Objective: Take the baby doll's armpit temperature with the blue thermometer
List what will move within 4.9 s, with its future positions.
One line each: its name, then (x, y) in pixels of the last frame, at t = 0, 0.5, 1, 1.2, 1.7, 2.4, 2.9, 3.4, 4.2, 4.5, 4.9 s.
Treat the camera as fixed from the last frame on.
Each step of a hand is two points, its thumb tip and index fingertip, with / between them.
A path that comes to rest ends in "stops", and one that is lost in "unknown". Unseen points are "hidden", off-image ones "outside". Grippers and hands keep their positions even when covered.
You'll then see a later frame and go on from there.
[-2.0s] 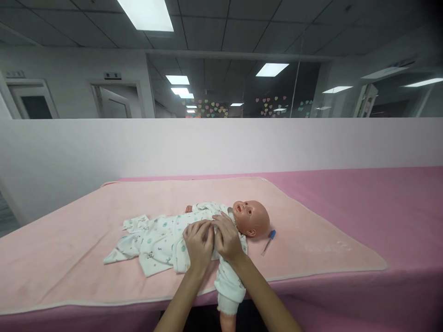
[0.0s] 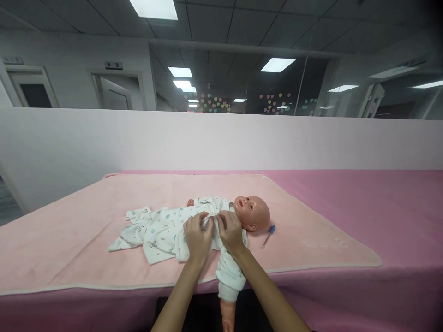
left hand: (209, 220)/(209, 217) (196, 228)/(201, 226) (196, 225)/(200, 223) (200, 229)/(203, 223) (199, 228)/(202, 225) (199, 224)/(199, 220) (201, 222)/(196, 218) (202, 221)/(196, 219) (199, 221)/(195, 217) (199, 221)/(196, 219) (198, 220)/(193, 216)

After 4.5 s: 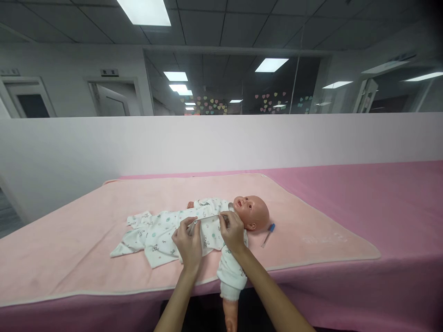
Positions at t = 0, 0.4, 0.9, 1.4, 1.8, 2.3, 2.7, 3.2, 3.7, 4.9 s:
blue thermometer: (269, 233) (269, 233) (269, 233) (269, 233) (269, 233) (269, 233) (269, 234) (275, 232) (217, 198) hidden
left hand: (199, 222)/(195, 220) (198, 222)/(192, 217) (199, 223)/(194, 218) (198, 224)/(192, 220) (185, 228)/(185, 221) (224, 211)/(227, 212) (222, 209)/(221, 211) (204, 189)/(208, 186) (204, 184)/(213, 185) (191, 221)/(193, 220)
right hand: (222, 216)/(219, 217) (222, 217)/(220, 219) (223, 217)/(220, 218) (224, 216)/(221, 217) (223, 215)/(219, 215) (247, 230)/(244, 229) (266, 245)/(267, 250) (290, 228)/(288, 230) (224, 198)/(218, 199) (236, 208)/(236, 211)

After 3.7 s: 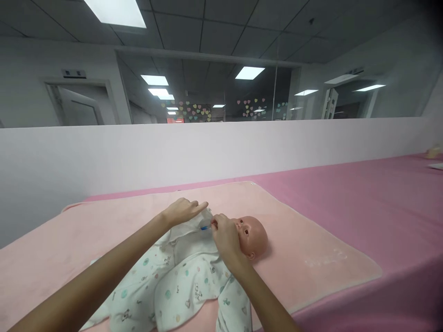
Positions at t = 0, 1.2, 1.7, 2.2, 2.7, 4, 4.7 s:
white patterned baby shirt: (187, 272) (194, 274) (199, 267) stops
left hand: (192, 209)/(203, 210) (178, 266)/(180, 261) (202, 224)/(197, 229) (201, 223)/(195, 233) (200, 226)/(197, 231) stops
right hand: (217, 225)/(210, 228) (233, 239)/(233, 244) (242, 214)/(239, 218) (242, 210)/(239, 220) (246, 207)/(242, 212) (251, 205)/(243, 207) (245, 213)/(241, 222)

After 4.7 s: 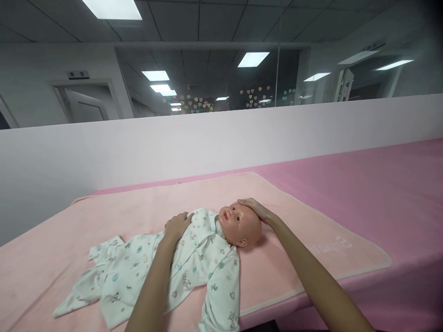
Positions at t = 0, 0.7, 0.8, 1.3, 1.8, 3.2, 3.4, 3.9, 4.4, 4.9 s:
blue thermometer: hidden hidden hidden hidden hidden (181, 168) (179, 172) (175, 177) (268, 268) (261, 261)
left hand: (194, 215)/(192, 219) (204, 213)/(205, 212) (213, 222)/(212, 221) (209, 219)/(211, 220) (190, 214)/(192, 205) (216, 230)/(220, 228) (216, 231)/(219, 232) (210, 221)/(211, 222) (206, 223)/(209, 219) (205, 221)/(209, 217)
right hand: (237, 201)/(234, 210) (237, 202)/(232, 209) (237, 202)/(233, 210) (236, 202)/(232, 208) (203, 221)/(206, 224) (205, 170)/(203, 165) (204, 173)/(201, 167) (205, 177)/(203, 170) (288, 266)/(281, 265) (225, 242)/(216, 242)

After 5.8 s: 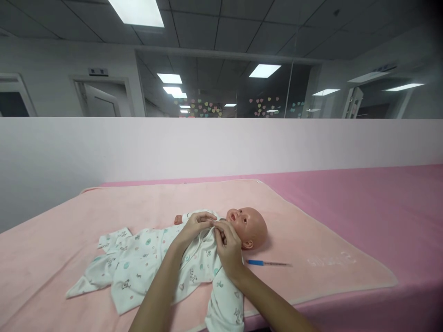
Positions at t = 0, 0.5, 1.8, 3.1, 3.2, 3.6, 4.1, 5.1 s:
left hand: (215, 224)/(217, 220) (215, 221)/(218, 226) (217, 228)/(221, 219) (216, 227)/(219, 219) (216, 229)/(218, 219) (215, 230)/(217, 219) (216, 229)/(218, 223) (193, 246)/(197, 236)
right hand: (219, 230)/(213, 226) (221, 229)/(215, 225) (220, 229)/(217, 224) (220, 230)/(215, 223) (220, 229)/(215, 224) (219, 229)/(219, 221) (221, 230)/(218, 220) (207, 248)/(196, 249)

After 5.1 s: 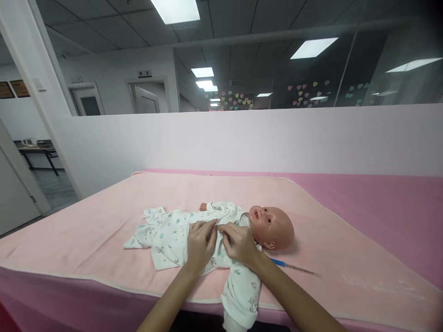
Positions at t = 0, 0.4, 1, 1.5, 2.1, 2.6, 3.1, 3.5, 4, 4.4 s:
left hand: (214, 230)/(219, 222) (217, 235)/(220, 233) (206, 228)/(209, 223) (218, 230)/(220, 224) (218, 231)/(221, 226) (212, 230)/(211, 225) (211, 233)/(216, 226) (200, 239)/(206, 233) (205, 236)/(209, 235) (207, 237)/(209, 236)
right hand: (227, 235)/(217, 233) (227, 231)/(218, 226) (227, 227)/(221, 223) (227, 225)/(222, 221) (227, 225)/(221, 222) (226, 225)/(221, 223) (228, 224)/(222, 222) (221, 233)/(213, 225) (216, 231)/(215, 234) (216, 231)/(217, 232)

